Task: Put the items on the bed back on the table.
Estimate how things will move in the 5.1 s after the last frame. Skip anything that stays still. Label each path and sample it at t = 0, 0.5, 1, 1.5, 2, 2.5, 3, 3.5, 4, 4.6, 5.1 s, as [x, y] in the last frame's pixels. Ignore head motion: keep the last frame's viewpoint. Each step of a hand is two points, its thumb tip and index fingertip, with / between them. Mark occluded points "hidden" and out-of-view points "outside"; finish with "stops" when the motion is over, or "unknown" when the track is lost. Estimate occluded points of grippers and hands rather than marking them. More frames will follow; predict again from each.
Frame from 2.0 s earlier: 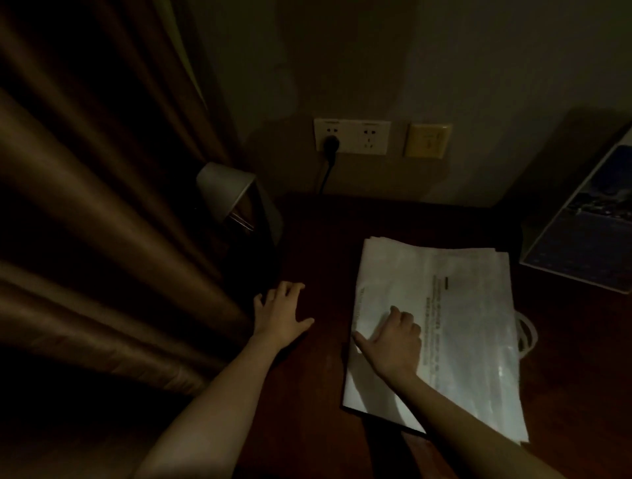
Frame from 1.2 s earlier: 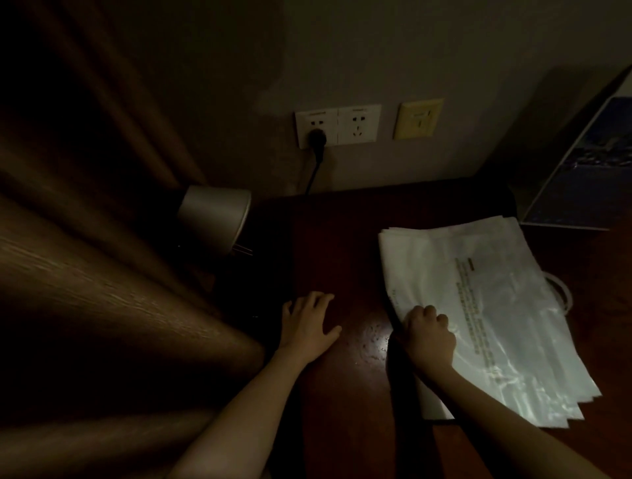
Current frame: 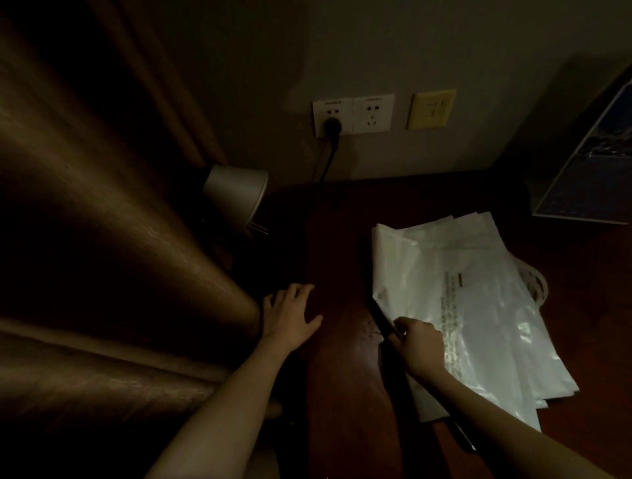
stack of white plastic bags: [464, 316] [384, 345] [375, 355] [380, 353] [385, 345] [384, 353] [382, 352] [386, 363] [393, 365] [437, 452] [437, 452]
left hand: [323, 311]/[311, 280] [295, 314]/[283, 283] [320, 327]/[308, 297] [328, 330]/[313, 302] [327, 326]/[310, 299] [328, 327]/[311, 301] [325, 330]/[309, 302] [330, 328]/[315, 300] [341, 329]/[325, 297] [404, 355]/[392, 307] outside
right hand: [393, 332]/[398, 340] [315, 372]/[324, 382] [391, 377]/[416, 344] [409, 345]/[421, 317] [418, 332]/[446, 300] [413, 345]/[443, 316] [420, 345]/[445, 321] [426, 353]/[451, 341] [429, 331]/[450, 294] [507, 377]/[512, 320] outside

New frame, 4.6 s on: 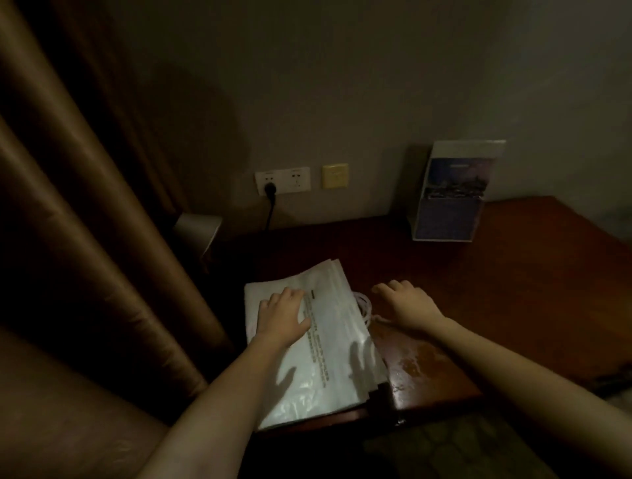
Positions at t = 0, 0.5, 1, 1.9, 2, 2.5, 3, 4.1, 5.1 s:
left hand: [312, 314]/[305, 287] [588, 404]/[590, 358] unknown
right hand: [368, 313]/[371, 283] outside unknown

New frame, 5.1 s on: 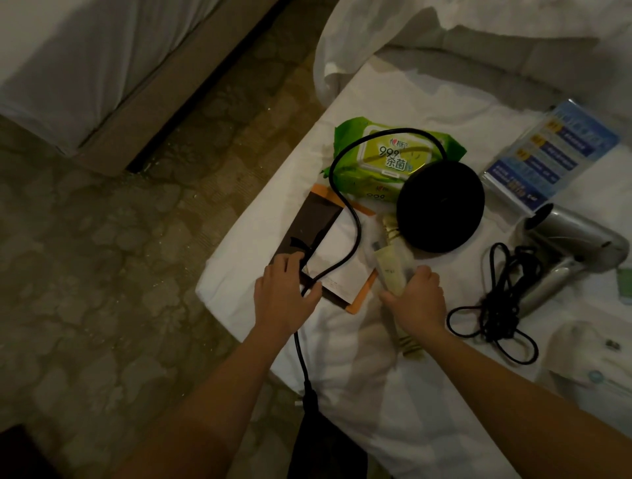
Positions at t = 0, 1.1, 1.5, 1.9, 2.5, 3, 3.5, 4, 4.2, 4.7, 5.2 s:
bunch of yellowish toiletry packets: [397, 281] [474, 291] [622, 325] outside [624, 323] outside outside hidden hidden hidden hidden
silver hair dryer: [571, 249] [571, 249] [571, 249] [571, 249] [564, 238] [575, 248] outside hidden hidden hidden hidden
left hand: [318, 283]/[299, 256] [369, 274]/[352, 240] [500, 296]/[476, 246] [542, 312]/[498, 258] [535, 297]/[512, 248] [541, 308]/[526, 254] outside unknown
right hand: [378, 288]/[413, 275] [449, 303]/[479, 292] [586, 325]/[627, 328] [612, 327]/outside [607, 320]/outside outside outside unknown

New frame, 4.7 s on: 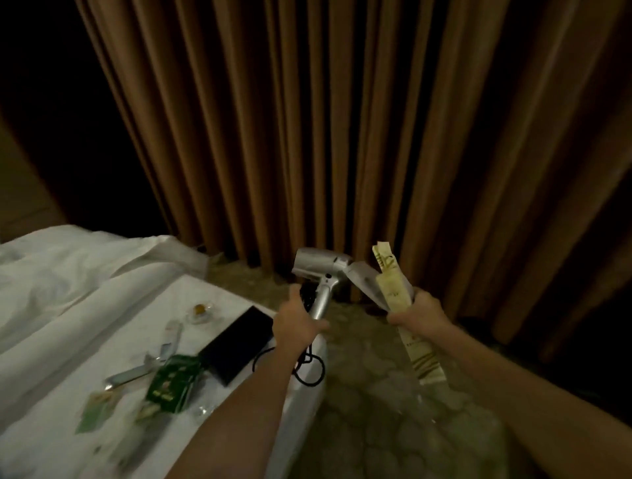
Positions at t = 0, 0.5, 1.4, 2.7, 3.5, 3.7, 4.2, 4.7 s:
bunch of yellowish toiletry packets: [400, 304] [606, 278] outside outside outside stops
silver hair dryer: [324, 272] [523, 234] outside outside outside outside outside outside
left hand: [328, 321]/[304, 292] [515, 273]/[493, 244] outside outside outside outside outside outside
right hand: [384, 318]/[400, 297] [584, 285]/[606, 274] outside outside outside outside outside outside

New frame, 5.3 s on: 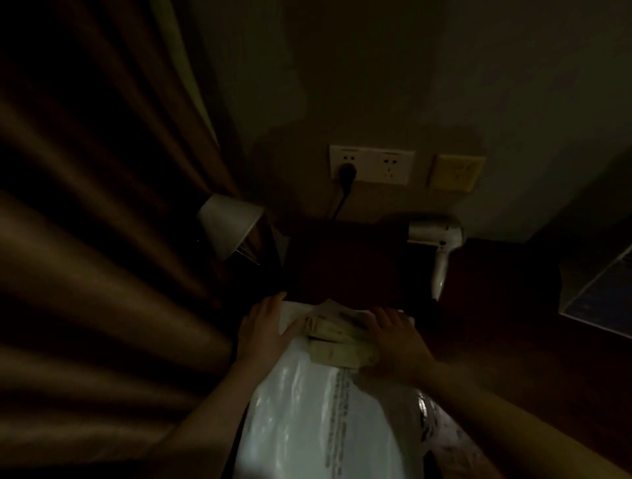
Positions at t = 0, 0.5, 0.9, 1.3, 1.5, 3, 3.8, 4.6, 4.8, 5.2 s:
bunch of yellowish toiletry packets: [344, 343] [331, 336] [342, 341] [343, 344] [342, 345] [335, 354] [327, 354] [317, 334] [319, 336] [324, 343]
left hand: [304, 317]/[283, 289] [286, 321]/[275, 296] [287, 325]/[278, 302] [292, 328]/[280, 305] [289, 330]/[279, 309] [279, 347]/[269, 323] [276, 348]/[266, 325] [275, 338]/[264, 315] [279, 340]/[268, 315] [288, 352]/[274, 319]
right hand: [357, 378]/[357, 312] [335, 367]/[342, 327] [351, 333]/[354, 309] [340, 331]/[360, 311] [344, 332]/[357, 305] [364, 400]/[348, 361] [354, 403]/[342, 367] [321, 354]/[324, 301] [325, 356]/[330, 301] [335, 368]/[346, 309]

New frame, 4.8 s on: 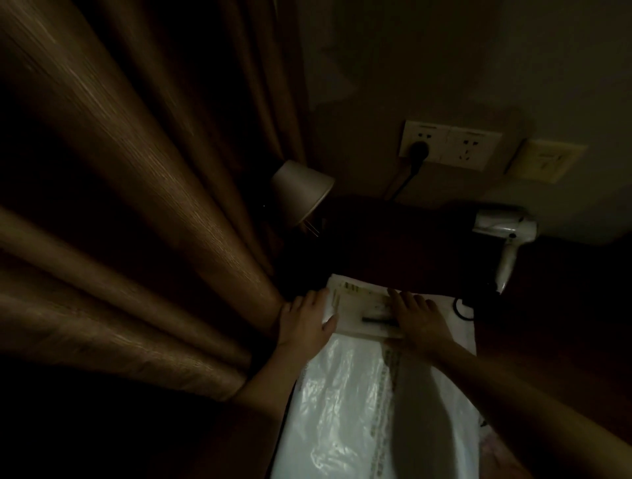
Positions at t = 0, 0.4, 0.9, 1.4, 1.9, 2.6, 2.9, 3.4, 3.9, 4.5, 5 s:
bunch of yellowish toiletry packets: [373, 312] [380, 319] [382, 324] [382, 324] [382, 324] hidden hidden hidden hidden hidden hidden
left hand: [336, 310]/[326, 286] [348, 322]/[335, 289] [366, 346]/[355, 300] outside/[538, 403] unknown
right hand: [380, 332]/[389, 280] [393, 344]/[408, 289] [438, 382]/[450, 319] outside unknown

